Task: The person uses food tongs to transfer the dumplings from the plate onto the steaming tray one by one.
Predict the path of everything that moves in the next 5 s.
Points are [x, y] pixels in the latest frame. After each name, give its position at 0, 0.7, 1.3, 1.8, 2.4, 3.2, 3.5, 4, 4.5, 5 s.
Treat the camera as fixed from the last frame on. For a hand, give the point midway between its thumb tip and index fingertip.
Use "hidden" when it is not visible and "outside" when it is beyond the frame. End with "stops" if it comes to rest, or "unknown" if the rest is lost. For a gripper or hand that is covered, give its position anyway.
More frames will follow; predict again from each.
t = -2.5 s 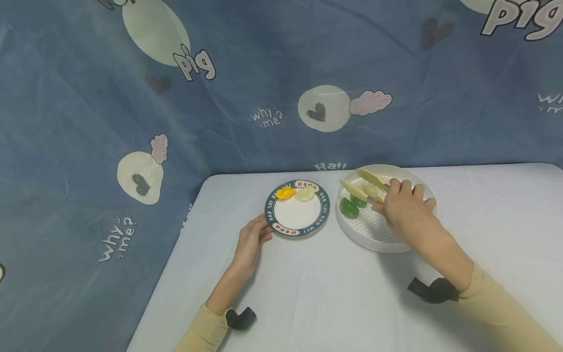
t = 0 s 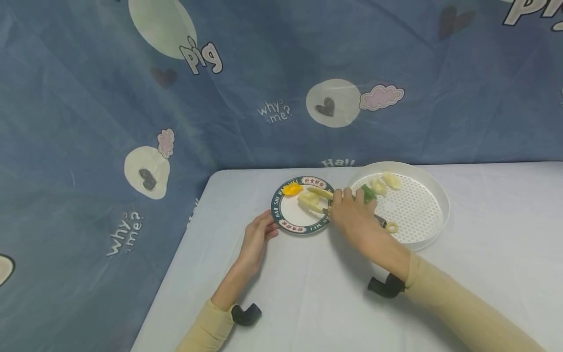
yellow-tipped food tongs: [323, 202] [362, 194] [398, 209] [403, 217] [398, 209] [355, 200] [333, 198] [317, 195] [311, 197] [309, 198]
white dumpling: [309, 198] [343, 184] [375, 201] [381, 209] stops
right hand: [327, 206] [364, 203] [404, 223] [409, 231] [403, 220] [357, 207] [335, 206] [318, 200] [311, 199] [309, 201]

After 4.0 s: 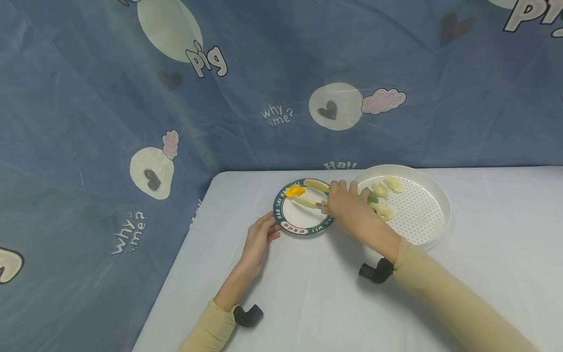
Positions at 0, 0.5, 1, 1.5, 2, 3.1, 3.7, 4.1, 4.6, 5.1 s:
yellow-tipped food tongs: [319, 197] [313, 199] [311, 200] [317, 197] [342, 193] [418, 203] [427, 215] [427, 213] [386, 204] [332, 205]
orange-yellow dumpling: [295, 191] [297, 191] [294, 193] [298, 188] [320, 183] [389, 188] [401, 202] stops
right hand: [320, 202] [313, 201] [311, 203] [318, 199] [344, 200] [422, 213] [432, 225] [431, 223] [390, 213] [336, 212]

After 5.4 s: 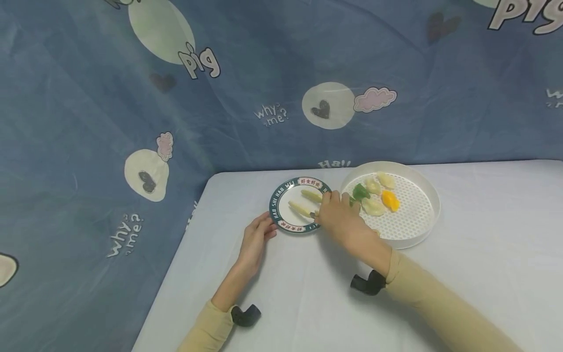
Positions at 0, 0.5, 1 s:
right hand: [314, 209] [309, 218] [310, 228]

